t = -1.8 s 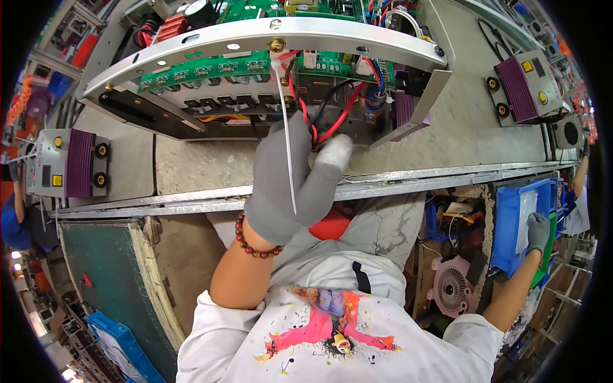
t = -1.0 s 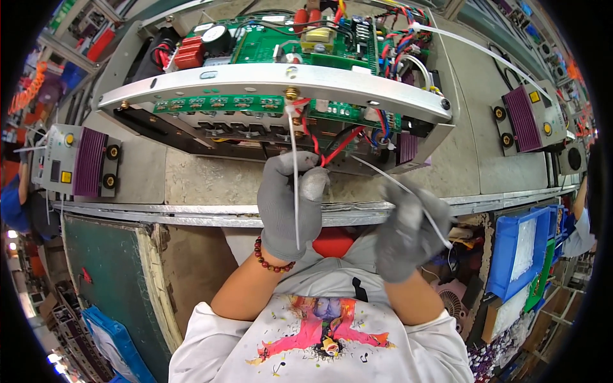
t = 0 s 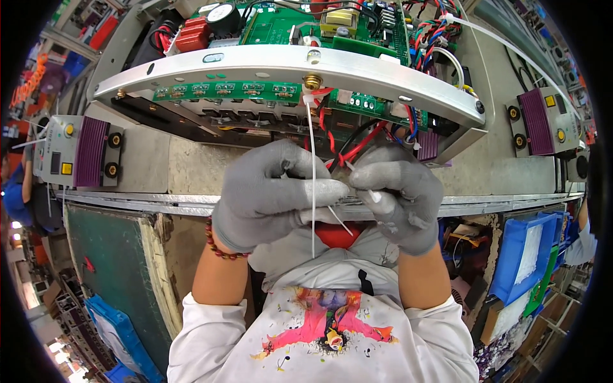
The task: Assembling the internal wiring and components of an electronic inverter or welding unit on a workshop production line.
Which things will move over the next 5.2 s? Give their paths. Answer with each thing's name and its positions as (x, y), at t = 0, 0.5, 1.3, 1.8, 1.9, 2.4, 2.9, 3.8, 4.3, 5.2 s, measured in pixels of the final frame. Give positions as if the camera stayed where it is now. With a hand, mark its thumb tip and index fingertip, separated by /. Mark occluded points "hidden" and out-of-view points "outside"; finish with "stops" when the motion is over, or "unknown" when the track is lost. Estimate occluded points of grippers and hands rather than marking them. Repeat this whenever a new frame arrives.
white zip tie: (352, 172) (334, 190) (341, 191) (342, 188) (332, 204) (341, 203) (352, 205) stops
red and black wire bundle: (339, 160) (331, 162) (331, 162) (331, 162) (328, 148) (333, 150) (341, 142) (359, 124) (259, 119) (310, 151)
left hand: (333, 212)/(344, 189) (320, 209)/(319, 185) (319, 201)/(339, 183) (317, 181)/(332, 166) (314, 162)/(327, 155) (339, 155)/(338, 152) (322, 179)/(308, 146) (338, 159)/(325, 134) (285, 127)/(270, 119) (320, 159)/(312, 150)
right hand: (365, 192)/(354, 174) (361, 190)/(341, 185) (341, 191)/(337, 174) (345, 230)/(349, 211) (329, 283)/(330, 275) (312, 268)/(329, 267) (348, 167)/(346, 150) (339, 139)/(344, 137) (384, 270)/(405, 230) (538, 325)/(538, 329)

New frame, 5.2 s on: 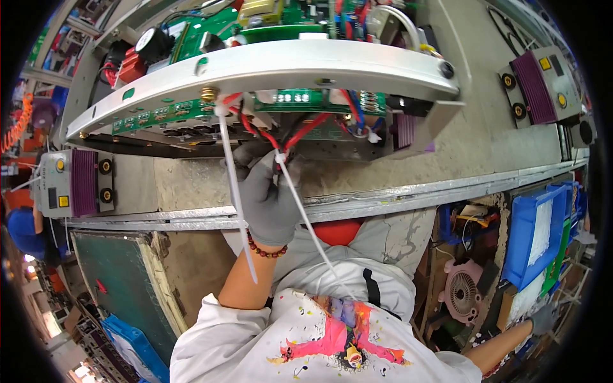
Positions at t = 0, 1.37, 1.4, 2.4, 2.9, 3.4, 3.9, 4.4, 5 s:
white zip tie: hidden (545, 262) (527, 250) (384, 151) (366, 146) (388, 131) (350, 129) (346, 159) (351, 130)
red and black wire bundle: (280, 153) hidden hidden (319, 138) (352, 142) (355, 145) (352, 142) (330, 140) (326, 122)
left hand: (293, 160)/(284, 151) (305, 215)/(288, 193) (330, 240)/(318, 215) (322, 177)/(288, 145) (326, 162)/(304, 143) (322, 170)/(307, 145) (316, 163)/(310, 141) (294, 148)/(283, 138) (301, 133)/(304, 122)
right hand: (555, 304)/(556, 308) (530, 282)/(528, 281) (510, 268)/(511, 268) (401, 161)/(402, 141) (405, 163)/(400, 142) (422, 147)/(420, 128) (332, 141)/(350, 126) (329, 157)/(339, 148) (328, 132)/(333, 127)

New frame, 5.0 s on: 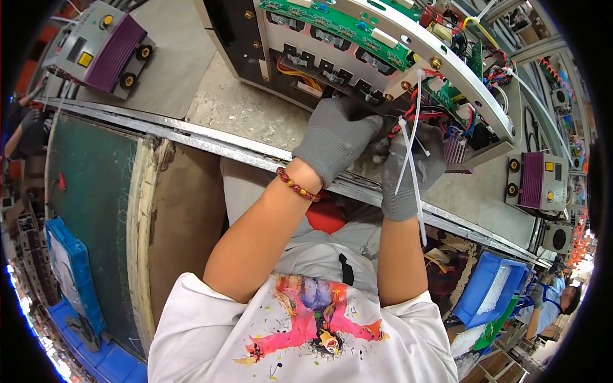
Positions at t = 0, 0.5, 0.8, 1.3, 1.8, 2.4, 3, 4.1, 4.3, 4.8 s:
white zip tie: (414, 137) (413, 131) (413, 127) (413, 120) (395, 120) (376, 121) (380, 118) stops
red and black wire bundle: (402, 122) (394, 110) (394, 108) (399, 112) (408, 122) stops
left hand: (378, 119)/(378, 112) (360, 122)/(353, 116) (350, 121)/(346, 114) (354, 120)/(352, 116) (329, 121)/(330, 111) (351, 142)/(353, 132) (369, 139)/(370, 148) (369, 125)/(381, 130) (370, 127)/(382, 133) (371, 134)/(382, 133)
right hand: (399, 129)/(400, 128) (380, 135)/(390, 126) (385, 129)/(393, 120) (402, 120)/(410, 109) (392, 121)/(392, 120) (377, 139)/(380, 136) (373, 138)/(383, 135) (387, 157)/(397, 145) (387, 158)/(398, 146) (376, 153)/(392, 147)

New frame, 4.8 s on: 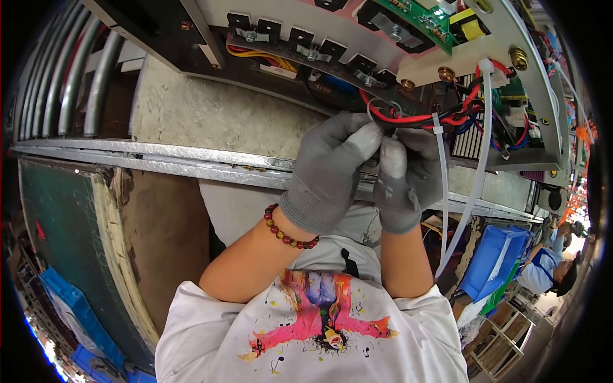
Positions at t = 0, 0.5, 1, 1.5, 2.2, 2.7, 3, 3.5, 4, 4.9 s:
white zip tie: (381, 101) (381, 101) (387, 106) (387, 107) (382, 103) (394, 98) (393, 98) (396, 101) (400, 111) hidden
left hand: (370, 124)/(383, 120) (366, 123)/(375, 123) (365, 125)/(376, 127) (367, 129)/(374, 131) (378, 147)/(387, 157) (385, 118)/(384, 124) (380, 125)/(379, 125) (380, 109)/(382, 103) (379, 116)/(384, 85) (392, 114)/(385, 56)
right hand: (374, 143)/(394, 135) (392, 151)/(411, 138) (392, 152)/(410, 142) (397, 156)/(400, 138) (379, 150)/(390, 145) (377, 156)/(383, 151) (375, 145)/(380, 128) (376, 163)/(369, 152) (375, 136)/(372, 127) (349, 152)/(345, 139)

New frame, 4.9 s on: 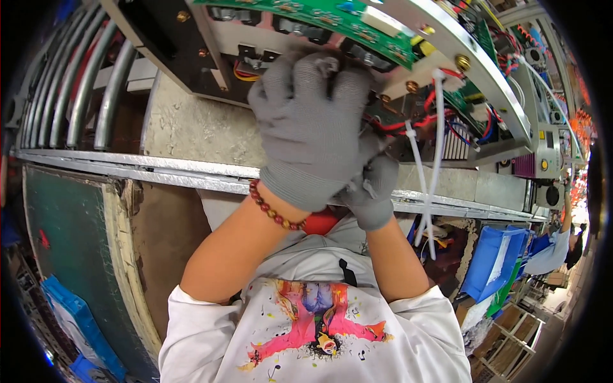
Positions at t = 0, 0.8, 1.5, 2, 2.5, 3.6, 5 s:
open welding unit with purple panel: (364, 57) (364, 57) (364, 57) (327, 69) (333, 48) (303, 37) (35, 90)
open welding unit with purple panel: (538, 158) (538, 158) (538, 158) (538, 158) (538, 158) (538, 158) (519, 133)
white zip tie: hidden (353, 128) (367, 120) (345, 159) hidden hidden hidden
gray conveyor pallet board: (244, 134) (244, 134) (244, 134) (244, 134) (244, 134) (277, 131) (104, 56)
gray conveyor pallet board: hidden (510, 180) (510, 180) (510, 180) (510, 180) (510, 180) (479, 143)
left hand: (378, 125)/(368, 75) (355, 109)/(330, 71) (375, 129)/(366, 120) (325, 150)/(291, 110) (314, 107)/(286, 103) (342, 244)/(331, 245) (106, 123)/(97, 135)
right hand: (342, 162)/(339, 152) (347, 163)/(356, 156) (350, 165)/(358, 165) (350, 150)/(364, 139) (344, 137)/(347, 133) (427, 169)/(440, 151) (417, 180)/(433, 170)

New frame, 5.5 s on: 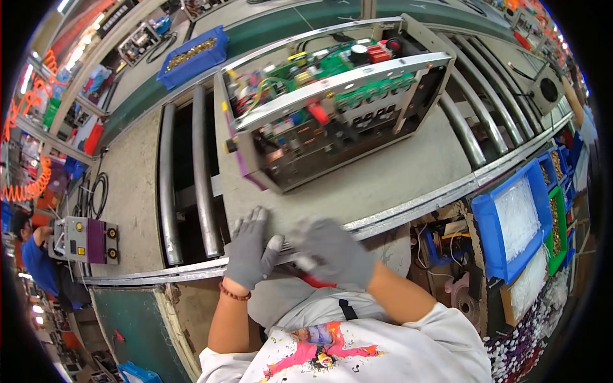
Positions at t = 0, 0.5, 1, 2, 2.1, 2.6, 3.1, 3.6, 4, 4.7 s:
open welding unit with purple panel: (330, 110) (241, 138) (254, 170) stops
white zip tie: hidden hidden hidden (465, 247) (344, 294) (322, 264) (310, 236) (281, 231) (249, 297) (187, 266)
gray conveyor pallet board: (354, 177) (270, 231) stops
left hand: (275, 239)/(255, 207) (201, 209)/(179, 199) (212, 244)/(182, 230) (230, 270)/(201, 254) (251, 298)/(246, 266) (268, 286)/(248, 274) (241, 237)/(230, 234) (215, 249)/(210, 229) (198, 305)/(169, 287) (194, 255)/(189, 247)
right hand: (311, 252)/(304, 234) (335, 133)/(338, 110) (398, 216)/(414, 181) (456, 234)/(449, 221) (339, 314)/(314, 291) (306, 278)/(291, 270) (301, 238)/(298, 227) (275, 243)/(271, 223) (263, 307)/(235, 297) (247, 245)/(212, 202)

